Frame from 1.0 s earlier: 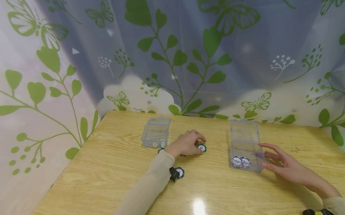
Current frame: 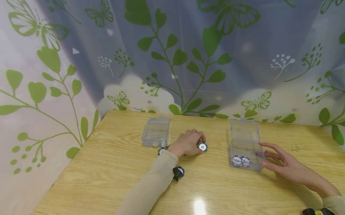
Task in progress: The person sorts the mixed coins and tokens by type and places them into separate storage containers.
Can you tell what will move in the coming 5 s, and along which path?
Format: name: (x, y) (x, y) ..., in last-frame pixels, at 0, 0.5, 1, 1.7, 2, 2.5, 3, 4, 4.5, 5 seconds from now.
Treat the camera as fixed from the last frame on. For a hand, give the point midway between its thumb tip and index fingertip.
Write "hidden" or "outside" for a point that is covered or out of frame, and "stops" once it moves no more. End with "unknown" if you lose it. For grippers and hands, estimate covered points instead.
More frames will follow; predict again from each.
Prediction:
green poker chip: (203, 147) (204, 147) (205, 147) (209, 145) (210, 144) (214, 144) (218, 143) (227, 145) (232, 147) (237, 148)
left hand: (202, 145) (205, 145) (205, 146) (209, 144) (211, 144) (215, 143) (218, 142) (227, 144) (231, 145) (236, 147)

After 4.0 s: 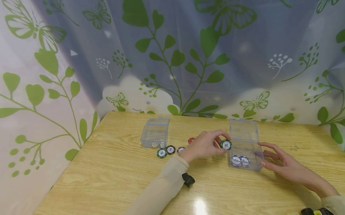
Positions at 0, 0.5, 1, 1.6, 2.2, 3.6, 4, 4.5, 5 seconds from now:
green poker chip: (226, 145) (231, 147) (236, 148) (239, 150) (241, 151) (236, 160) stops
left hand: (226, 144) (230, 145) (235, 147) (238, 149) (240, 150) (230, 145) (207, 140) (198, 139) (196, 138)

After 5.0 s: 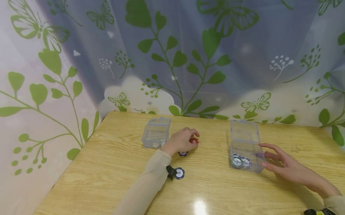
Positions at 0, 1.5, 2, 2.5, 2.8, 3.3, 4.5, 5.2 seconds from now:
red poker chip: (194, 141) (195, 143) (195, 143) (198, 141) (204, 138) (214, 137) (230, 142) (238, 145)
left hand: (197, 139) (195, 142) (197, 143) (201, 141) (205, 138) (215, 138) (231, 143) (238, 145)

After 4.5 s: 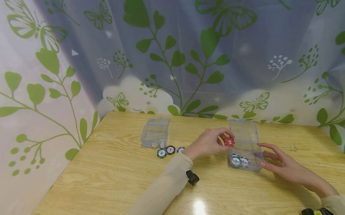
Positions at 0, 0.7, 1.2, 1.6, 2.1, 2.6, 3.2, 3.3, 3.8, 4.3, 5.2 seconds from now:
red poker chip: (229, 142) (237, 145) (239, 148) (241, 150) (248, 161) stops
dark blue poker chip: (177, 172) (177, 172) (177, 172) (177, 172) (177, 172) (177, 172) (177, 172) (177, 172) (177, 172) (177, 172) (184, 168)
left hand: (230, 142) (236, 145) (239, 147) (240, 149) (239, 150) (237, 148) (225, 150) (222, 151) (203, 155) (186, 162) (184, 165)

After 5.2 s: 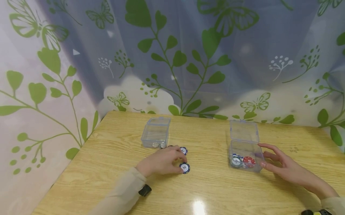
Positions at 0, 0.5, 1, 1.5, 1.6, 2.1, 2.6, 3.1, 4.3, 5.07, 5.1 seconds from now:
dark blue poker chip: (184, 168) (186, 167) (186, 167) (187, 167) (187, 167) (188, 167) (190, 164) (196, 158) (217, 151) (231, 147) (231, 148)
left hand: (184, 165) (187, 166) (187, 166) (187, 165) (187, 165) (189, 166) (189, 163) (196, 156) (216, 151) (230, 147) (230, 147)

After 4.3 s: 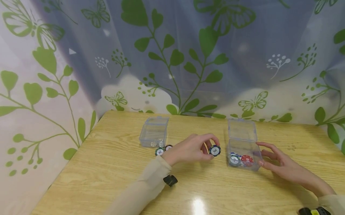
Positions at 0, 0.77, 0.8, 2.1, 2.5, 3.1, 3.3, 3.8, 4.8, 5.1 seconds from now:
dark blue poker chip: (215, 150) (229, 146) (229, 146) (242, 148) (242, 149) (246, 156) stops
left hand: (214, 150) (228, 146) (228, 146) (239, 147) (239, 147) (239, 149) (239, 148) (235, 146) (211, 147) (205, 148)

